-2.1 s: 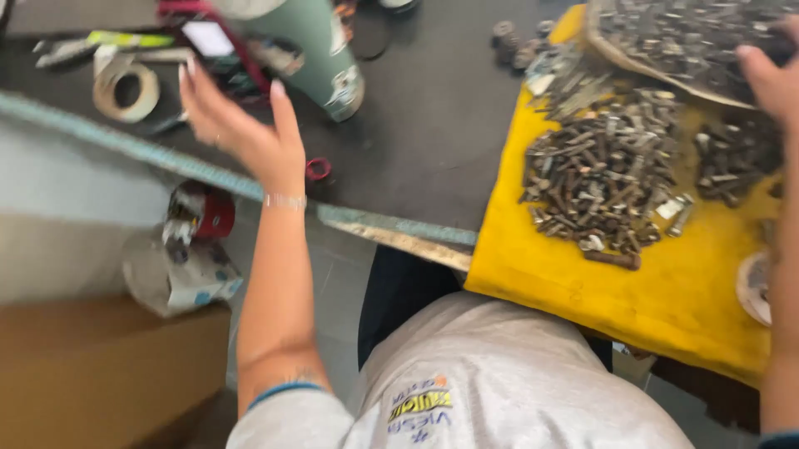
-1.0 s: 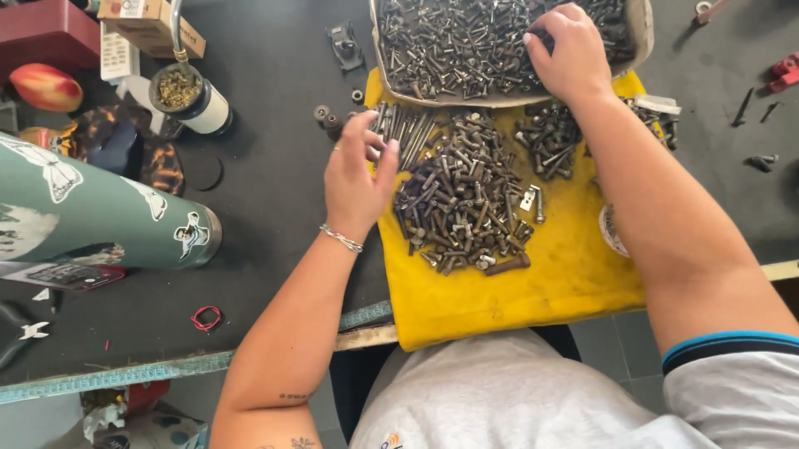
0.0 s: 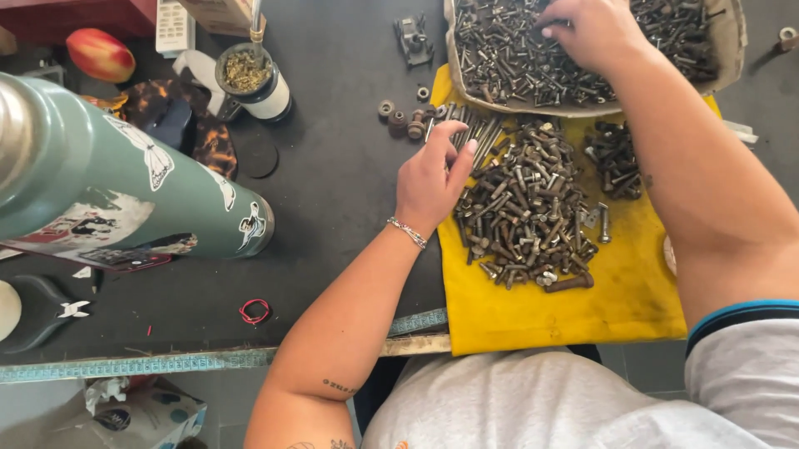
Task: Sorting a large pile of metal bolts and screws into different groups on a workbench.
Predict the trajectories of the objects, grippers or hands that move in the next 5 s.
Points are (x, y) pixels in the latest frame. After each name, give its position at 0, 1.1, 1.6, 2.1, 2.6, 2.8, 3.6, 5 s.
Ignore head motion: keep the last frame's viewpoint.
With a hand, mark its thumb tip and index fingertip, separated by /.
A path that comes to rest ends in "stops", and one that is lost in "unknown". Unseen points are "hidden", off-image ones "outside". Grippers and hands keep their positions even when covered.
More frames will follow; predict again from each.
left hand: (470, 147)/(464, 132) (467, 143)/(462, 129) (467, 147)/(464, 130) (466, 147)/(463, 130) (460, 141)/(455, 120) (455, 128)/(438, 99) (451, 131)/(440, 110) (470, 125)/(468, 103)
right hand: (547, 29)/(540, 22) (544, 48)/(542, 38) (519, 31)/(517, 19) (516, 25)/(521, 16) (517, 28)/(529, 19) (485, 85)/(488, 77) (504, 36)/(511, 24) unknown

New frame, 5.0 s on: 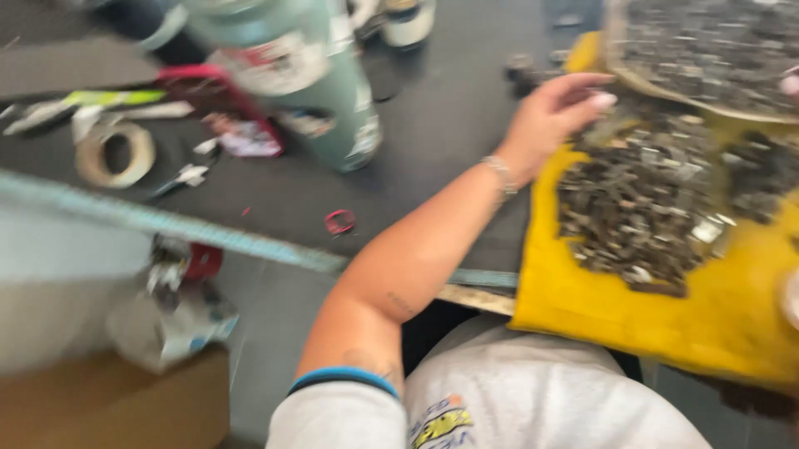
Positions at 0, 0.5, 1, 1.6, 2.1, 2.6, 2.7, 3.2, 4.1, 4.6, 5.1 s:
slim dark bolt: hidden outside outside outside outside (770, 197) (760, 202) (696, 234) outside hidden hidden
left hand: (607, 104)/(611, 81) (601, 113)/(606, 73) (592, 114)/(600, 78) (606, 127)/(619, 89) (621, 148)/(647, 113) (661, 182)/(690, 125) (675, 209)/(713, 147) (690, 249)/(720, 176) (640, 124)/(644, 102) (606, 101)/(610, 84) (606, 118)/(599, 122)

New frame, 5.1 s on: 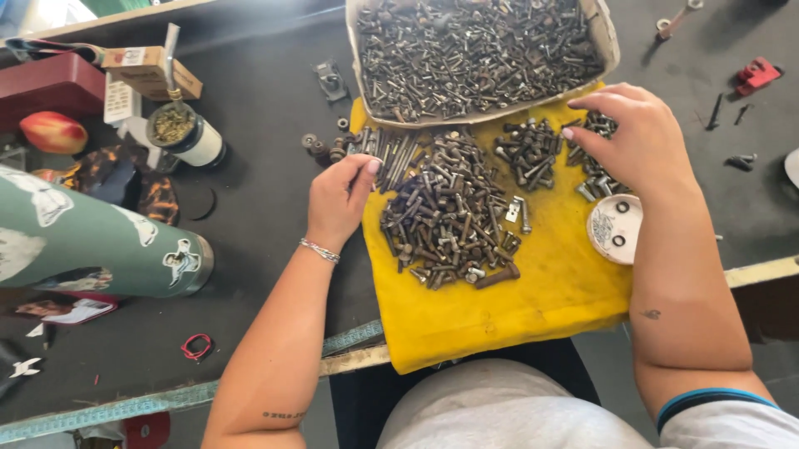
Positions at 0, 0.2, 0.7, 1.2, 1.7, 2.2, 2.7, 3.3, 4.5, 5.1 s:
left hand: (373, 165)/(378, 168) (374, 166)/(380, 170) (367, 171)/(388, 180) (372, 176)/(388, 191) (386, 184)/(377, 207) (376, 178)/(372, 205) (380, 180)/(367, 215) (377, 182)/(367, 217) (380, 180)/(366, 213) (384, 179)/(368, 213)
right hand: (570, 131)/(573, 105) (567, 133)/(569, 107) (553, 138)/(549, 121) (534, 159)/(526, 131) (513, 177)/(507, 150) (499, 193)/(493, 165) (530, 139)/(510, 114) (413, 53)/(408, 36) (440, 55)/(440, 46) (445, 53)/(444, 44)

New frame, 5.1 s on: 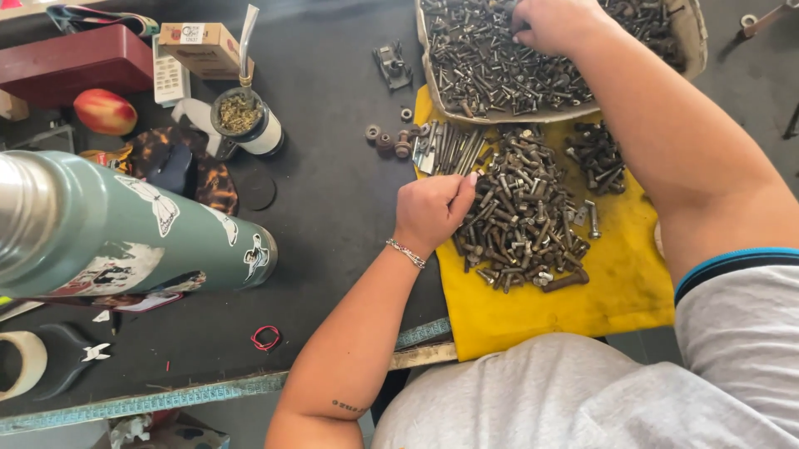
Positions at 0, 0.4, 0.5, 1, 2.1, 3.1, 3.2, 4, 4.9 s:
short dark bolt: hidden (526, 19) (521, 21) (517, 22) (645, 133) hidden hidden hidden hidden
left hand: (473, 181)/(449, 213) (472, 182)/(449, 214) (471, 182)/(449, 214) (474, 181)/(450, 213) (471, 178)/(447, 209) (536, 362)/(548, 346) (516, 362)/(527, 350) (517, 355)/(530, 347) (518, 369)/(532, 373)
right hand: (519, 40)/(517, 29) (529, 30)/(521, 22) (524, 34)/(519, 21) (516, 38)/(514, 26) (638, 145)/(642, 124) (614, 330)/(623, 309) (625, 330)/(636, 313) (622, 340)/(638, 329) (655, 344)/(645, 357)

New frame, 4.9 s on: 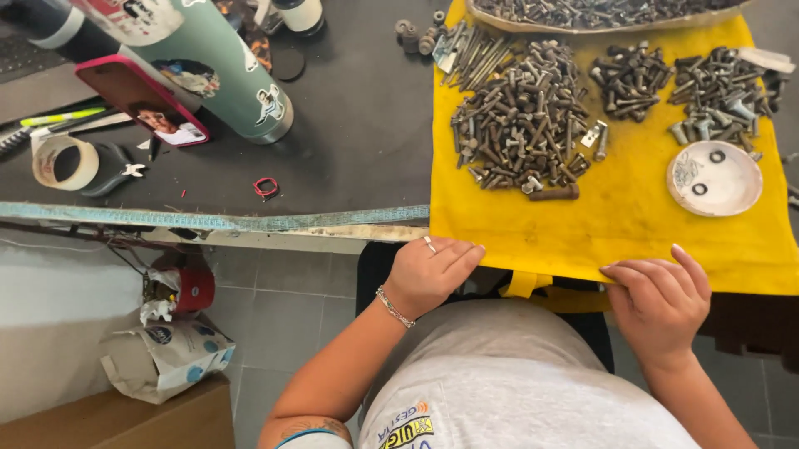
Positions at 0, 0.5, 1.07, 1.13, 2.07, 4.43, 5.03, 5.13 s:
left hand: (469, 250)/(479, 252) (469, 264)/(474, 259) (484, 254)/(489, 245) (489, 254)/(493, 245) (451, 248)/(460, 255) (427, 224)/(419, 194) (423, 168)/(423, 140) (424, 171)/(426, 146)
right hand: (618, 264)/(606, 276) (630, 276)/(633, 280) (586, 246)/(587, 252) (585, 244)/(587, 249) (685, 270)/(699, 276) outside (782, 196)/(797, 199) (775, 200)/(794, 200)

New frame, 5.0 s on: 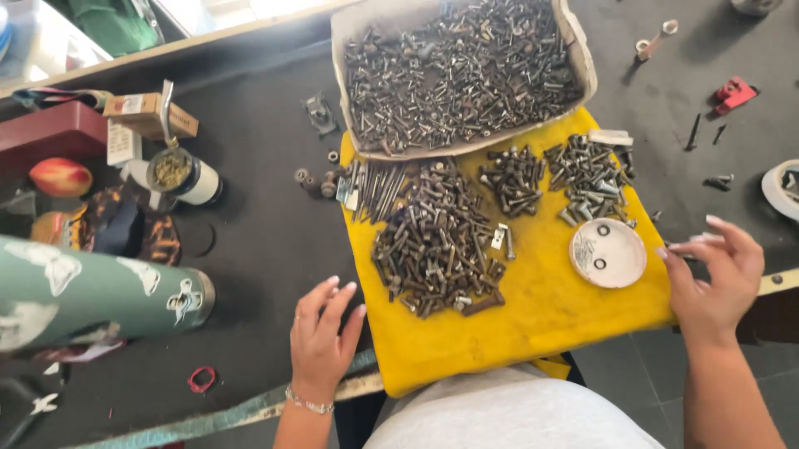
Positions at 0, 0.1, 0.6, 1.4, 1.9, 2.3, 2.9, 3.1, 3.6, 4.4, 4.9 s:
thick rusty bolt: hidden hidden hidden hidden hidden (569, 61) (573, 66) (571, 88) (564, 184) (520, 220) (365, 216)
left hand: (360, 311)/(352, 287) (362, 313)/(357, 289) (352, 310)/(349, 289) (363, 321)/(366, 302) (362, 320)/(368, 307) (362, 322)/(368, 307) (360, 317)/(364, 307) (358, 320)/(363, 309) (357, 320)/(363, 307) (358, 319)/(364, 308) (356, 318)/(356, 310)
right hand: (668, 245)/(679, 246) (664, 247)/(678, 246) (653, 240)/(672, 225) (604, 183)/(603, 153) (558, 82)/(565, 49) (564, 81)/(568, 57) (564, 73)/(593, 43) (556, 76)/(573, 49) (568, 194)/(589, 167) (535, 225)/(546, 198) (378, 221)/(362, 196)

